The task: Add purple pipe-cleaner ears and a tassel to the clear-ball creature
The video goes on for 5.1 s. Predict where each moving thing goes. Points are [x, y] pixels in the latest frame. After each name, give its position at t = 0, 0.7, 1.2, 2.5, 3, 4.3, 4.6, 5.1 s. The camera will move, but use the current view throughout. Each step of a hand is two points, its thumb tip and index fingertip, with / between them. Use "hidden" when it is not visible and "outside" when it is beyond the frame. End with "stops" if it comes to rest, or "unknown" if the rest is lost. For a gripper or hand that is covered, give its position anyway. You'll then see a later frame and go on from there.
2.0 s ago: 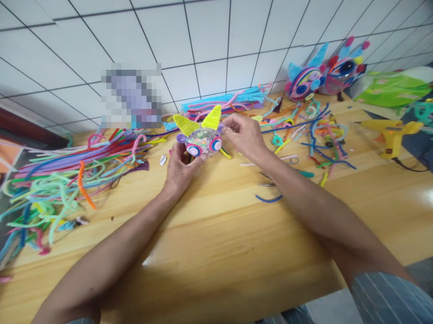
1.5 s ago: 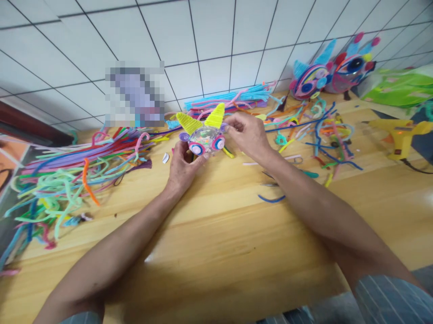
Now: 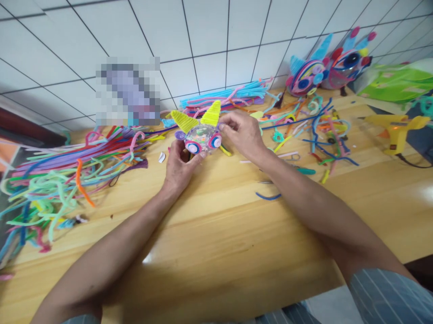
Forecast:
dark purple tassel: [140, 165] [140, 165] [140, 165] hidden hidden [78, 163] hidden [388, 255]
left hand: [208, 154]/[192, 140] [207, 154]/[193, 140] [208, 154]/[193, 140] [150, 152]/[143, 150] [51, 228]/[50, 232] [94, 159]/[75, 147] unknown
right hand: [222, 126]/[218, 128] [219, 121]/[221, 124] [217, 123]/[221, 125] [367, 137]/[356, 144] [340, 139]/[347, 153] [340, 145]/[334, 151] [338, 189]/[320, 165] outside/[429, 266]

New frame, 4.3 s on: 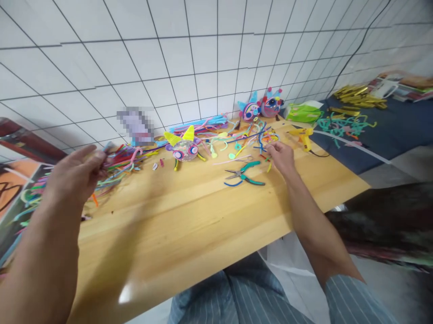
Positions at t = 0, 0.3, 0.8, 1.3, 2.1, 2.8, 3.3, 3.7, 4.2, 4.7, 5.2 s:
dark purple tassel: [105, 162] [199, 149] [248, 168] [235, 177] [214, 172] [228, 177] [239, 182] hidden hidden hidden [223, 187]
left hand: [119, 156]/[106, 151] [213, 155]/[201, 161] [240, 167]/[236, 171] [231, 159]/[229, 161] [226, 156]/[220, 164] [231, 164]/[229, 175] [225, 163]/[226, 167] [212, 180]/[213, 181] [203, 176]/[205, 186] [205, 175]/[201, 184] [198, 174]/[193, 174]
right hand: [266, 145]/[266, 150] [246, 157]/[243, 151] [277, 172]/[275, 178] [257, 169]/[257, 175] [239, 133]/[241, 138] [231, 138]/[233, 144] [224, 161]/[221, 147] [216, 179]/[207, 167] [209, 181]/[207, 168] [211, 176]/[206, 168] [210, 179]/[205, 174]

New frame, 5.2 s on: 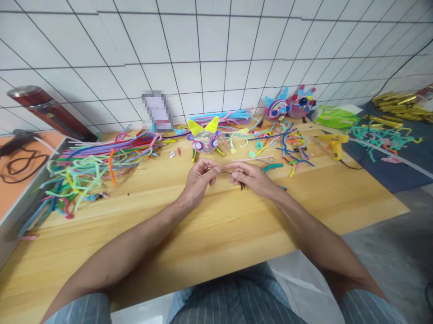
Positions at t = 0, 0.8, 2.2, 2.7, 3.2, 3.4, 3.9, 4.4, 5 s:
dark purple tassel: [242, 185] hidden hidden hidden [243, 186] [234, 185] [214, 184] stops
left hand: [222, 168]/[214, 168] [229, 177]/[222, 182] [225, 175]/[217, 180] [226, 174]/[217, 177] [218, 158]/[211, 168] [229, 171]/[221, 180] [204, 171]/[202, 173] [207, 174]/[205, 170] [206, 175]/[207, 170]
right hand: [232, 175]/[225, 170] [234, 176]/[225, 168] [223, 177]/[223, 180] [223, 178]/[222, 181] [229, 172]/[229, 177] [227, 178]/[226, 182] [265, 155]/[260, 154] [409, 228]/[388, 222] [403, 238]/[373, 219]

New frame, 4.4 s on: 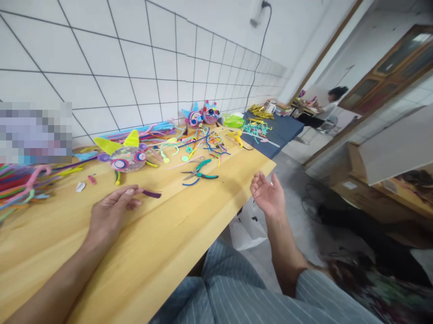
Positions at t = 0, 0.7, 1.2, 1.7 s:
dark purple tassel: [152, 194] [152, 194] [152, 195] [137, 199]
dark purple tassel: hidden hidden [229, 167] [218, 162]
left hand: [140, 189]/[138, 187] [140, 191]/[140, 186] [141, 191]/[141, 188] [129, 190]/[138, 193]
right hand: [270, 171]/[263, 171] [273, 177]/[260, 173] [236, 167]/[238, 166] [215, 156]/[219, 161]

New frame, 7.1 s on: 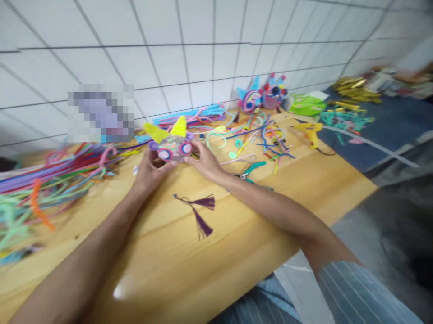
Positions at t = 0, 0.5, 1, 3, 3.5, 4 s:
left hand: [180, 163]/[167, 148] [178, 161]/[165, 146] [178, 160]/[166, 145] [179, 165]/[169, 148] [244, 251]/[241, 227] [212, 212]/[212, 232]
right hand: [183, 158]/[184, 143] [185, 158]/[184, 143] [184, 159]/[187, 145] [193, 155]/[195, 150] [185, 225]/[179, 232] [183, 262]/[189, 270]

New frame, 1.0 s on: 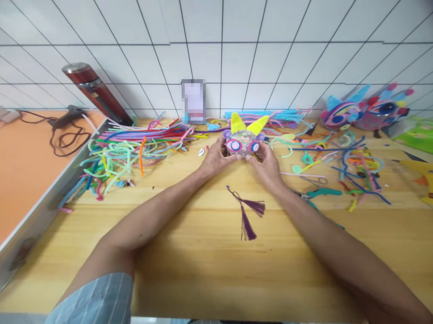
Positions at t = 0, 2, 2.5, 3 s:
left hand: [245, 156]/[236, 138] [244, 160]/[237, 141] [313, 285]/[307, 255] [281, 223]/[267, 240]
right hand: [247, 156]/[253, 143] [271, 157]/[273, 153] [237, 219]/[231, 222] [229, 251]/[231, 262]

